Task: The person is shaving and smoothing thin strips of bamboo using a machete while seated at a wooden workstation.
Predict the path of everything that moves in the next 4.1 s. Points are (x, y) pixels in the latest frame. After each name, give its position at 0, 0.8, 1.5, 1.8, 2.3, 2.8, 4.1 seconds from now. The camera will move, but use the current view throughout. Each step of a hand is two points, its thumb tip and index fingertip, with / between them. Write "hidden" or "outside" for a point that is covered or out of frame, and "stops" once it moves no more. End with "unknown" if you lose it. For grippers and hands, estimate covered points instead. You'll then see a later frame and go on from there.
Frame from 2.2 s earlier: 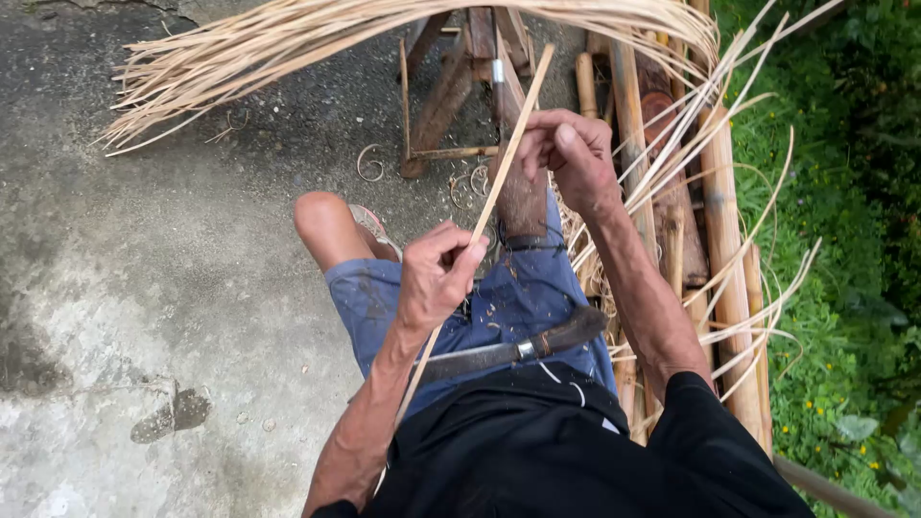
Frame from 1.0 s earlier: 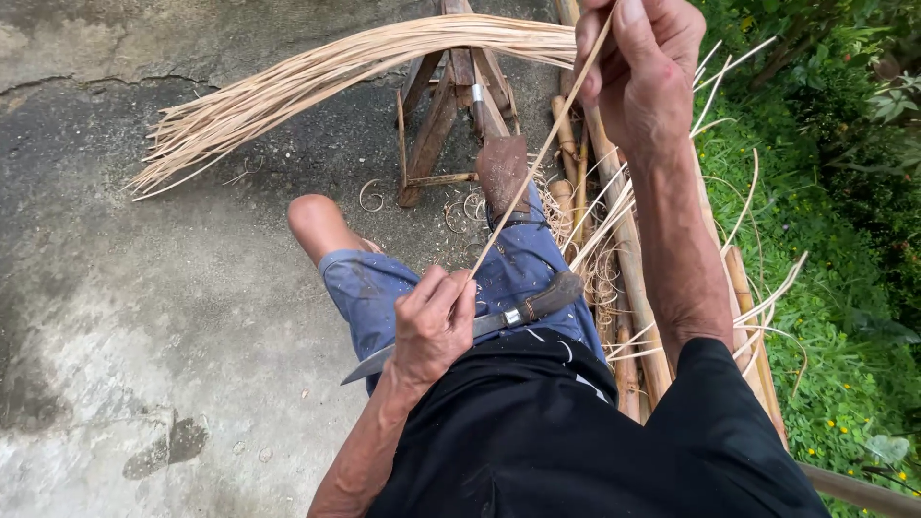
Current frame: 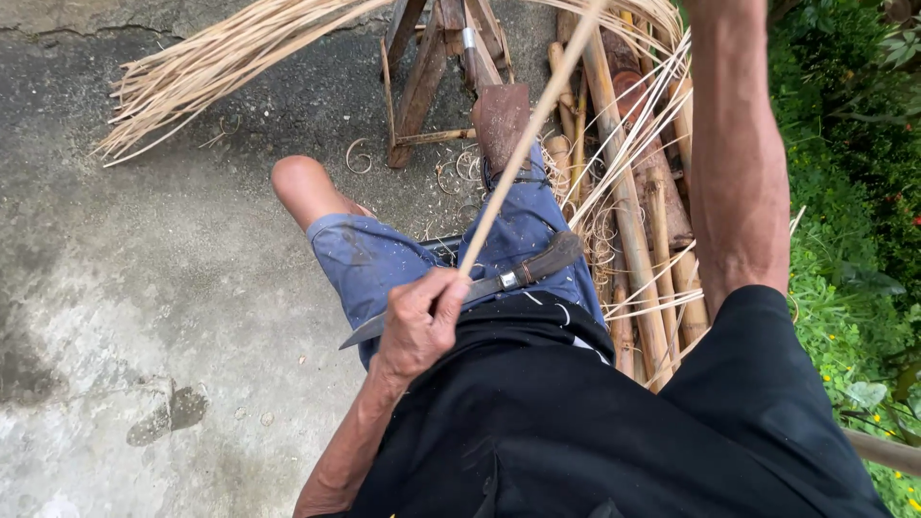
machete with dark wooden handle: (478, 289) (476, 279) (526, 103) (495, 128) (498, 122) (495, 124) (569, 94)
long thin bamboo strip: (502, 191) (474, 206) (495, 175) (497, 173) (503, 168) (500, 170) (447, 240)
left hand: (462, 280)/(464, 279) (458, 249)/(453, 248) (496, 175)/(493, 192) (499, 171)/(499, 185) (508, 155)/(504, 169) (502, 167)/(498, 178) (431, 262)/(439, 284)

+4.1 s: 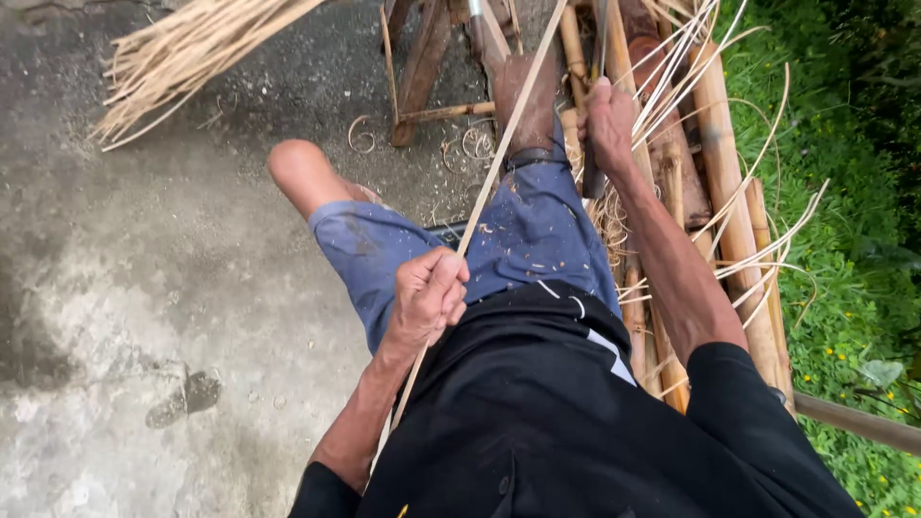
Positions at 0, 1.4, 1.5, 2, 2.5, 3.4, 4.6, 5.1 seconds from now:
machete with dark wooden handle: (600, 58) (511, 99) (508, 95) (510, 104) (520, 80) (556, 90) (511, 118) (510, 108)
long thin bamboo strip: (469, 233) (514, 158) (514, 159) (510, 170) (502, 217) (481, 270) (466, 252) (473, 233)
left hand: (453, 258)/(462, 280) (522, 138)/(525, 154) (522, 139)/(525, 154) (514, 165)/(516, 179) (498, 223)/(501, 236) (472, 292)/(464, 302) (443, 278)/(464, 285) (467, 238)/(484, 239)
right hand: (603, 78)/(586, 104) (540, 117)/(558, 118) (539, 117)/(558, 119) (538, 121)/(552, 112) (547, 111)/(564, 117) (578, 118)/(577, 127) (552, 140)/(563, 141) (543, 136)/(555, 130)

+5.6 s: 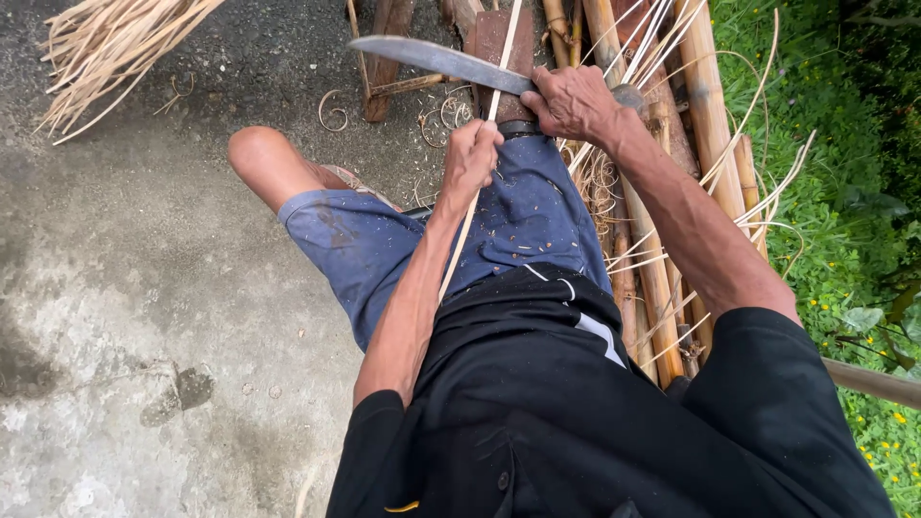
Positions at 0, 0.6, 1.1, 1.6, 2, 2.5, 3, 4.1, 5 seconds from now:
machete with dark wooden handle: (492, 76) (487, 78) (483, 84) (498, 59) (492, 98) (489, 82) (487, 86) (489, 76) (519, 27)
long thin bamboo strip: (484, 150) (487, 151) (485, 160) (476, 216) (502, 152) (494, 163) (489, 184) (468, 250) (466, 253)
left hand: (491, 124)/(502, 143) (494, 128)/(502, 146) (489, 151)/(498, 170) (477, 216)/(486, 233) (505, 126)/(515, 146) (497, 149)/(508, 167) (492, 178)/(501, 197) (462, 283)/(468, 301) (442, 326)/(432, 330)
right hand: (524, 96)/(547, 94) (519, 99)/(536, 90) (515, 100)/(535, 96) (534, 84)/(552, 92) (524, 106)/(547, 96) (523, 100)/(532, 85) (519, 102)/(540, 98) (524, 100)/(546, 105) (539, 55)/(551, 82)

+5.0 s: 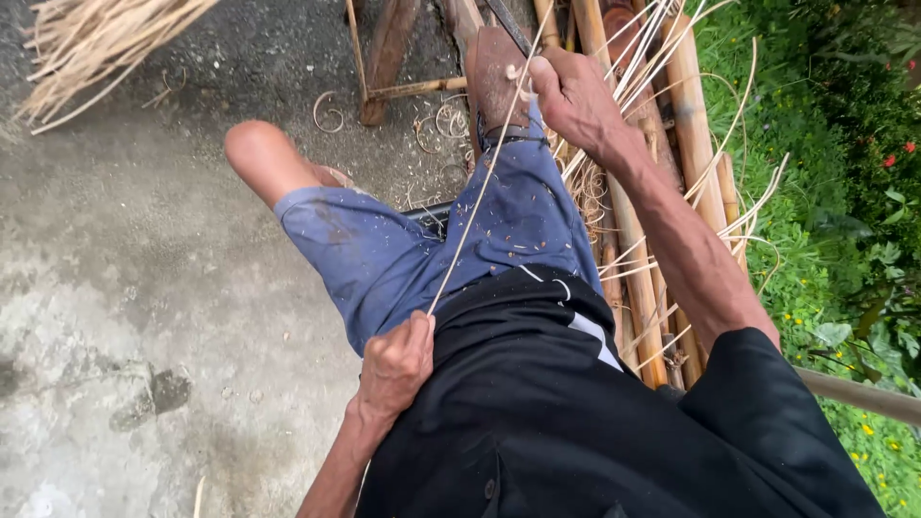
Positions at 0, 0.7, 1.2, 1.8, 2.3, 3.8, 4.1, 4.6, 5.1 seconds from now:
machete with dark wooden handle: (518, 35) (519, 35) (519, 34) (526, 58) (489, 97) (467, 90) stops
long thin bamboo strip: (459, 250) (457, 253) (441, 250) (446, 243) (462, 215) (471, 210) (478, 172) (469, 173) (459, 196)
left hand: (433, 323)/(423, 326) (432, 324)/(424, 325) (422, 319)/(417, 331) (441, 256)/(447, 256) (457, 228)/(462, 236) (472, 212)/(471, 223) (477, 171)/(484, 179) (468, 176)/(477, 188) (461, 195)/(463, 202)
right hand: (537, 62)/(547, 89) (533, 56)/(547, 89) (533, 58)/(547, 92) (554, 81)/(559, 101) (516, 113)/(542, 123) (498, 115)/(518, 120) (500, 118)/(518, 113) (497, 120)/(514, 117) (499, 114)/(519, 125)

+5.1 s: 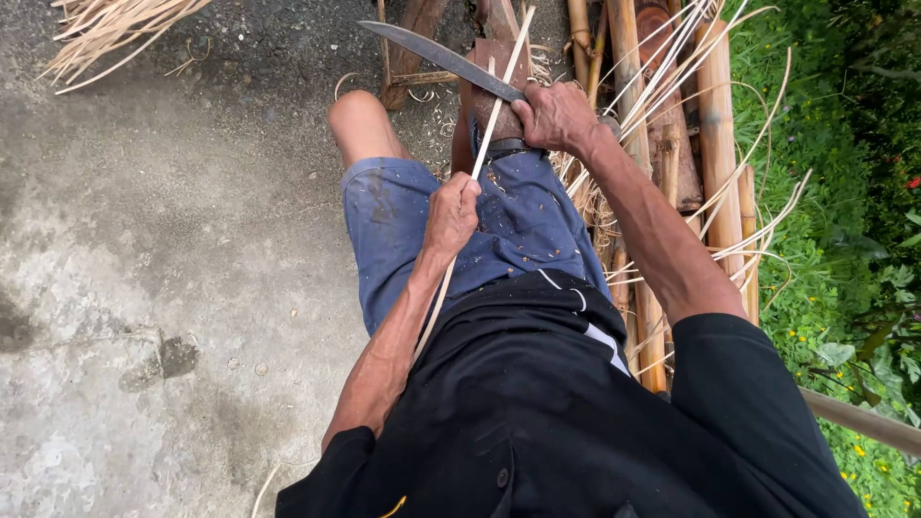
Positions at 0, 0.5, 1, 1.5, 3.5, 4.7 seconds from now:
machete with dark wooden handle: (486, 82) (490, 78) (575, 89) (587, 22) outside (506, 76)
long thin bamboo strip: (472, 184) (453, 249) (409, 227) (480, 172) (448, 168) (512, 115)
left hand: (474, 183)/(475, 191) (453, 250)/(452, 257) (410, 249)/(415, 247) (479, 180)/(478, 186) (447, 190)/(454, 199) (517, 93)/(523, 111)
right hand: (518, 103)/(538, 115) (523, 100)/(537, 118) (564, 71)/(562, 99) (549, 54)/(547, 61) outside (531, 91)/(556, 94)

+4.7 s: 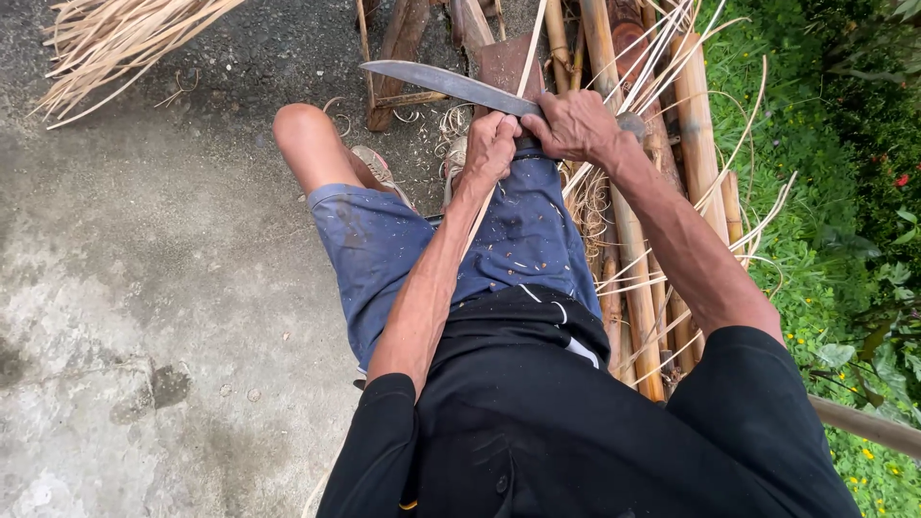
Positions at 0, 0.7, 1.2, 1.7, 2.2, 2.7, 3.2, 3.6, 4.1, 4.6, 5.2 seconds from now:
machete with dark wooden handle: (501, 101) (502, 103) (499, 101) (495, 94) (500, 101) (518, 65) (499, 100) (498, 99) (497, 108) (490, 102) (487, 90)
long thin bamboo strip: (508, 138) (505, 137) (499, 146) (500, 149) (499, 174) (493, 161) (502, 148) (501, 145) (499, 153) (495, 170) (480, 197)
left hand: (512, 116)/(518, 134) (510, 118)/(511, 131) (508, 119)/(512, 127) (506, 131)/(508, 145) (499, 178)/(494, 192) (490, 158)/(491, 172) (508, 130)/(505, 145) (507, 132)/(504, 146) (502, 150)/(497, 163) (496, 170)/(499, 183) (478, 213)/(484, 221)
right hand: (526, 115)/(550, 116) (527, 118)/(553, 123) (531, 118)/(552, 124) (527, 118)/(548, 119) (532, 116)/(547, 115) (542, 86)/(563, 100) (526, 116)/(553, 114) (524, 115)/(550, 118) (521, 125)/(548, 118) (519, 120)/(542, 113) (520, 118)/(534, 101)

